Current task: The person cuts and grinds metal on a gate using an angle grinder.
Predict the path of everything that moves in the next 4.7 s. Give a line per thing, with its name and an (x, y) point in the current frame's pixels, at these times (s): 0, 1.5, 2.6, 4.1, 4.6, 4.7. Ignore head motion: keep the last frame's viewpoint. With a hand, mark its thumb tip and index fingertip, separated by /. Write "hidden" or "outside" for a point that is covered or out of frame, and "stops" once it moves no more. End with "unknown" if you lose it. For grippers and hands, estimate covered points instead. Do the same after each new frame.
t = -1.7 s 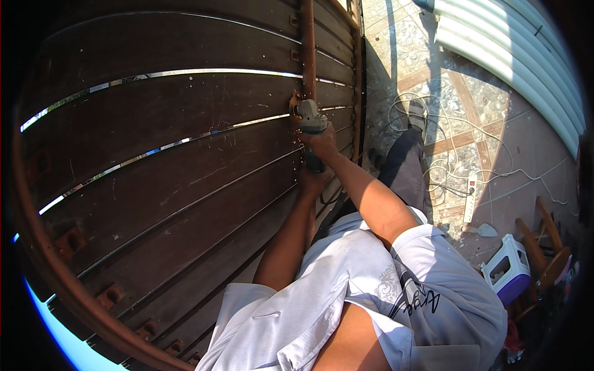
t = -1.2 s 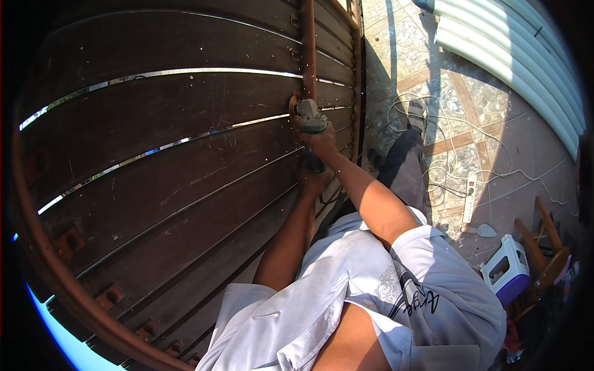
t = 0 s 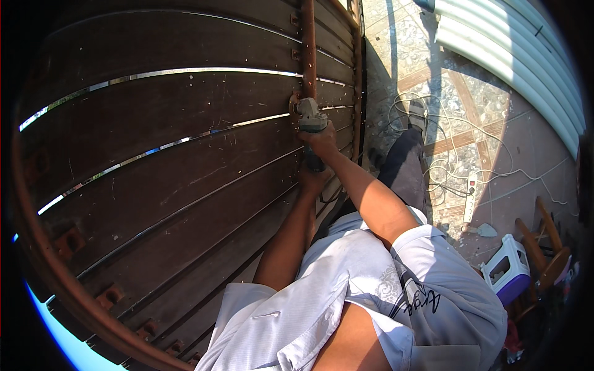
angle grinder: (312, 129) (311, 127) (311, 129) (365, 140) (344, 159) (340, 160)
left hand: (335, 169)/(316, 159) (329, 168)/(317, 159) (333, 171)/(319, 160) (372, 183)/(358, 168) (360, 198)/(341, 184) (357, 200)/(342, 190)
right hand: (300, 134)/(314, 121) (299, 132)/(311, 121) (298, 134)/(318, 122) (349, 136)/(357, 129) (332, 161)/(336, 149) (329, 164)/(332, 153)

